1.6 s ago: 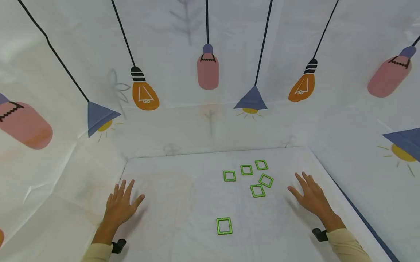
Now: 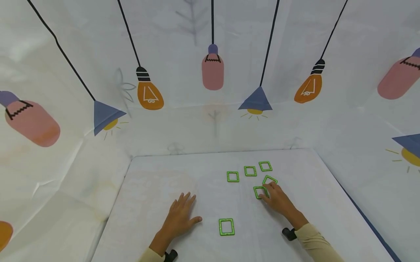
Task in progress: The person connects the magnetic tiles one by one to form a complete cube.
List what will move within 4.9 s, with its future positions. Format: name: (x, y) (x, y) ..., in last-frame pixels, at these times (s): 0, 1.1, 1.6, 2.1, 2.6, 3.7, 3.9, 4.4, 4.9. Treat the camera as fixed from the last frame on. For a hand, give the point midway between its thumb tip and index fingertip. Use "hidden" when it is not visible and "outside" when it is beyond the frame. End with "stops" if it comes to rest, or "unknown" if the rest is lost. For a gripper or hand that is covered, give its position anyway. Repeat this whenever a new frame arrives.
green square magnetic tile: (261, 192) (261, 192) (262, 193) (261, 196) (264, 198) (232, 214) (230, 216) stops
left hand: (198, 210) (226, 230) stops
right hand: (263, 194) (262, 194) (262, 195) (262, 202) (265, 205) (230, 220) (228, 222) stops

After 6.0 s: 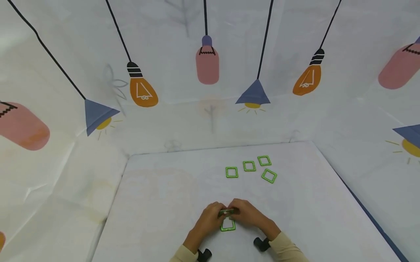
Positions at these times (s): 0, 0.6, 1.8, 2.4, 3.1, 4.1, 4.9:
green square magnetic tile: (269, 175) (269, 176) (268, 177) (247, 195) (234, 211) stops
left hand: (226, 217) (223, 219) (223, 218) (223, 219) (223, 218) (224, 219) (216, 207)
right hand: (230, 217) (275, 180) (269, 184) (247, 202) (236, 219) stops

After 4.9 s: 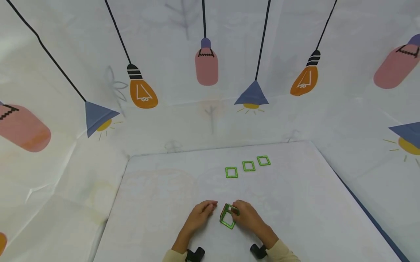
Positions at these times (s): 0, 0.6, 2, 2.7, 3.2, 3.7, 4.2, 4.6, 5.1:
green square magnetic tile: (232, 210) (231, 208) (224, 207) (222, 205) stops
green square magnetic tile: (231, 172) (231, 172) (232, 173) (237, 177) (239, 192) (234, 200) (232, 203) stops
left hand: (216, 207) (225, 210) (220, 212) stops
right hand: (233, 217) (231, 215) (234, 175) (238, 184) (239, 199) (235, 208) (234, 210) stops

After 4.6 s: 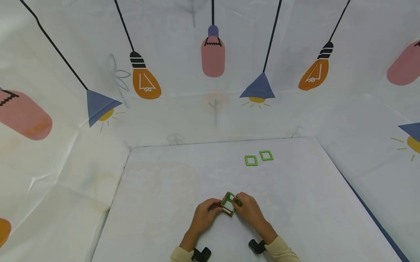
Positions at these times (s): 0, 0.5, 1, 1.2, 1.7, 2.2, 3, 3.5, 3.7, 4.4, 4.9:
green square magnetic tile: (226, 211) (226, 211) (226, 211) (227, 212) (228, 212) (229, 213) (230, 212) (232, 210) (232, 209) (236, 204) (237, 201)
green square magnetic tile: (234, 199) (234, 198) (234, 198) (233, 198) (231, 197) (231, 197) (229, 197) (228, 195) (227, 195) (225, 193) (225, 192)
left hand: (223, 208) (223, 208) (223, 206) (221, 203) (224, 199) stops
right hand: (236, 206) (234, 205) (235, 206) (234, 205) (232, 205) (232, 202) (233, 203) (248, 181) (255, 167) (253, 164) (252, 173)

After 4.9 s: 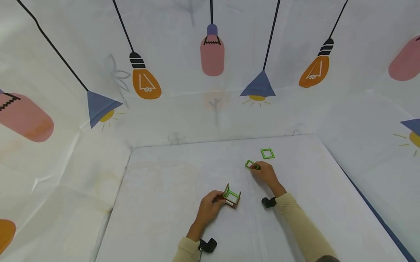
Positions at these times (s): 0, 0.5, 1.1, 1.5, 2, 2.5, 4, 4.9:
green square magnetic tile: (253, 165) (244, 185) (239, 187) (237, 189) (236, 189) (235, 189) stops
right hand: (253, 171) (246, 189) (242, 192) (240, 192) (240, 193) (239, 192) (238, 192) (242, 190)

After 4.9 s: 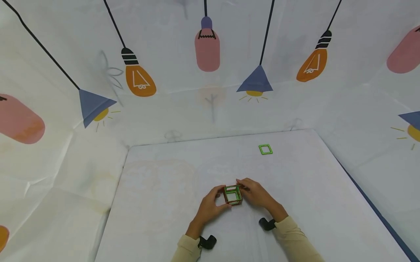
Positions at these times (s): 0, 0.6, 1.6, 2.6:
green square magnetic tile: (266, 149) (266, 149) (259, 157) (232, 193)
right hand: (240, 187) (268, 151) (259, 159) (232, 197)

